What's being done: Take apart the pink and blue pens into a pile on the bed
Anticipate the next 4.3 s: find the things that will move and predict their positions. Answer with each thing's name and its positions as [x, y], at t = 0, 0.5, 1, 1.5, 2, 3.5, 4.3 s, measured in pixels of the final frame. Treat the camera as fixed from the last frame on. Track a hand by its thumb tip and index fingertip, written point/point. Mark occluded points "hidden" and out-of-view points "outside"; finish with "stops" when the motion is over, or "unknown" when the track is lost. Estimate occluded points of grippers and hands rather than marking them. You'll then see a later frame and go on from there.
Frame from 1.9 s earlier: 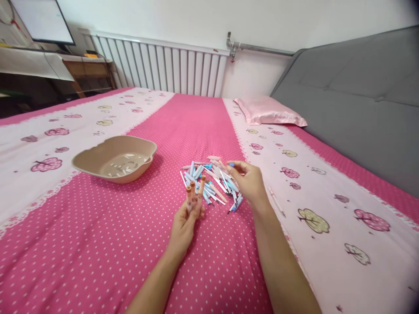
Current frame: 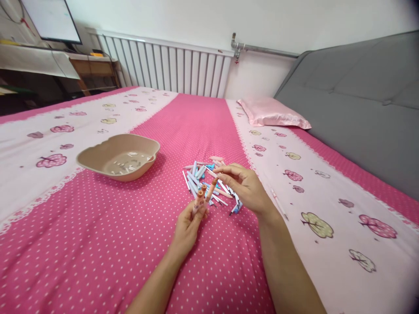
peach pen with brown top: [211, 191] [207, 188] [189, 182] [191, 181] [192, 181] [193, 182] [208, 192]
peach pen with brown top: [202, 195] [199, 193] [180, 190] [182, 189] [183, 189] [185, 190] [202, 197]
peach pen with brown top: [198, 202] [193, 201] [177, 197] [178, 196] [179, 196] [181, 197] [198, 204]
left hand: [205, 207]/[207, 211] [203, 206]/[205, 210] [190, 201]/[193, 204] [192, 201]/[194, 204] [192, 201]/[194, 203] [193, 202]/[195, 203] [201, 208]/[205, 206]
right hand: [221, 175]/[212, 171] [222, 178]/[212, 159] [202, 201]/[199, 197] [206, 196]/[203, 194] [210, 188]/[208, 187] [209, 189]/[207, 186] [221, 189]/[213, 182]

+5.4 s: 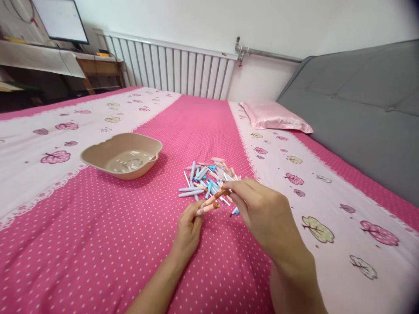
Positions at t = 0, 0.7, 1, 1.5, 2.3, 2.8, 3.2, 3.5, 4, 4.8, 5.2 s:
peach pen with brown top: [213, 198] [213, 191] [200, 184] [196, 182] [189, 181] [187, 181] [188, 181] [186, 182] [185, 182] [191, 182] [202, 182]
peach pen with brown top: [209, 202] [208, 198] [193, 188] [187, 186] [181, 187] [179, 187] [179, 186] [178, 186] [177, 185] [183, 184] [196, 191]
peach pen with brown top: [207, 208] [203, 205] [190, 199] [184, 197] [178, 198] [177, 196] [178, 197] [177, 196] [176, 196] [182, 195] [193, 200]
pile of pink and blue pen parts: [211, 180] [211, 180] [211, 180] [216, 183] [218, 184] [217, 182] [213, 184] [213, 184] [211, 184] [203, 185] [203, 185]
left hand: [204, 213]/[209, 203] [203, 210]/[206, 202] [196, 204]/[199, 206] [193, 202]/[196, 204] [190, 200]/[192, 203] [188, 201]/[190, 204] [188, 201]/[191, 204] [186, 201]/[190, 203] [186, 201]/[190, 202] [190, 202]/[194, 205] [197, 205]/[200, 199]
right hand: [233, 193]/[223, 188] [240, 184]/[226, 168] [235, 175]/[234, 169] [213, 188]/[214, 174] [191, 202]/[187, 188] [200, 189]/[204, 182] [202, 178]/[202, 174] [195, 174]/[193, 171] [204, 169]/[207, 169] [210, 170]/[208, 162] [210, 189]/[201, 177]

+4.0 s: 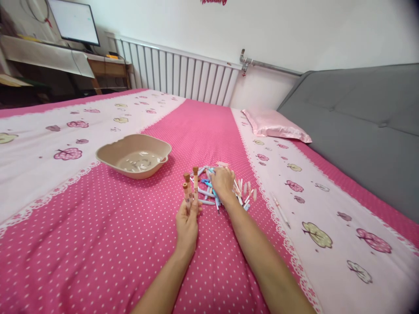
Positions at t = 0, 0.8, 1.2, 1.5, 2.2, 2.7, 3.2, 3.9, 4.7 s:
peach pen with brown top: [196, 183] [201, 183] [212, 184] [214, 182] [214, 183] [214, 184] [212, 186] [215, 194] [217, 194]
peach pen with brown top: [188, 185] [194, 185] [205, 192] [207, 192] [207, 193] [207, 194] [203, 190] [211, 193] [212, 194]
peach pen with brown top: [187, 195] [193, 195] [202, 200] [204, 200] [207, 202] [205, 201] [198, 197] [206, 198] [206, 195]
left hand: [196, 201]/[199, 202] [200, 201]/[203, 205] [206, 205]/[209, 200] [207, 205]/[209, 197] unknown
right hand: [211, 172]/[213, 172] [221, 173]/[219, 166] [224, 189]/[217, 178] [222, 191]/[215, 182] [223, 192]/[215, 182] [221, 193]/[212, 183] [221, 191]/[222, 181] [216, 203]/[208, 202] [214, 204]/[210, 205]

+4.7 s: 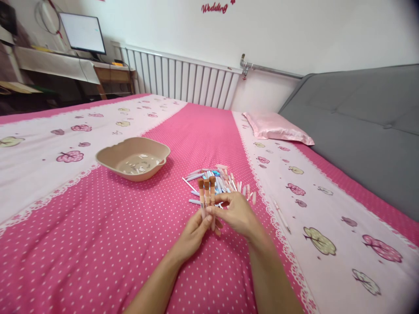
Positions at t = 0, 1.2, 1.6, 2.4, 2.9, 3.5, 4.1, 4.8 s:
peach pen with brown top: [213, 197] [212, 197] [211, 198] [209, 190] [258, 170] [261, 174] [259, 174] [258, 173]
peach pen with brown top: [208, 196] [207, 197] [207, 197] [202, 193] [198, 190] [199, 191] stops
peach pen with brown top: [202, 198] [202, 199] [202, 199] [198, 196] [195, 193] [196, 194] [197, 196] [199, 197]
left hand: [212, 216]/[214, 226] [211, 215]/[214, 226] [211, 215]/[215, 226] [209, 210]/[213, 216] [207, 207]/[211, 201] [207, 207]/[211, 203] [207, 207]/[212, 203] [209, 210]/[215, 211]
right hand: [209, 207]/[206, 208] [210, 209]/[204, 209] [207, 210]/[204, 212] [206, 201]/[209, 201] [257, 172]/[256, 174] [264, 175]/[268, 175] [262, 178]/[262, 178] [202, 209]/[202, 207]

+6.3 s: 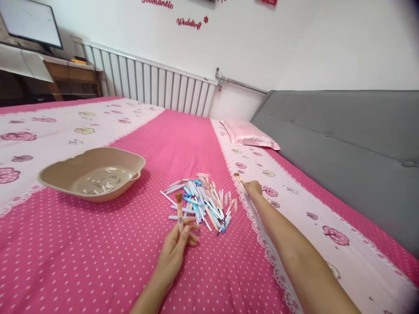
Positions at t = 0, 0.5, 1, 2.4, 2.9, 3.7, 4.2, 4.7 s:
peach pen with brown top: [180, 212] [180, 211] [179, 212] [175, 213] [239, 177] [244, 182] stops

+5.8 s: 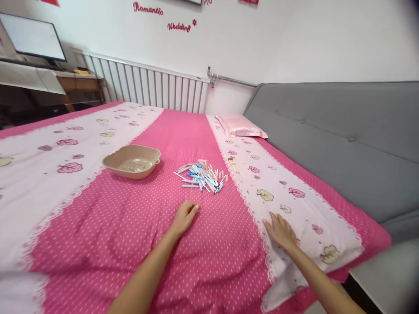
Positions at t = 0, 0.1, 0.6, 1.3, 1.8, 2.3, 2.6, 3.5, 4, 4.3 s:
left hand: [199, 206]/[201, 209] [196, 219]/[198, 220] [181, 262]/[185, 249] [183, 255]/[186, 248] [189, 194]/[188, 194] [205, 175]/[202, 168] [203, 177]/[199, 170] [195, 173]/[196, 171] [198, 177]/[202, 177] [190, 169]/[192, 167]
right hand: [265, 219]/[271, 213] [264, 226]/[270, 217] [262, 228]/[270, 219] [261, 228]/[270, 219] [254, 203]/[258, 194] [210, 165]/[209, 161] [203, 169]/[202, 166] [205, 174]/[203, 170] [210, 174]/[207, 171] [208, 181]/[211, 180]

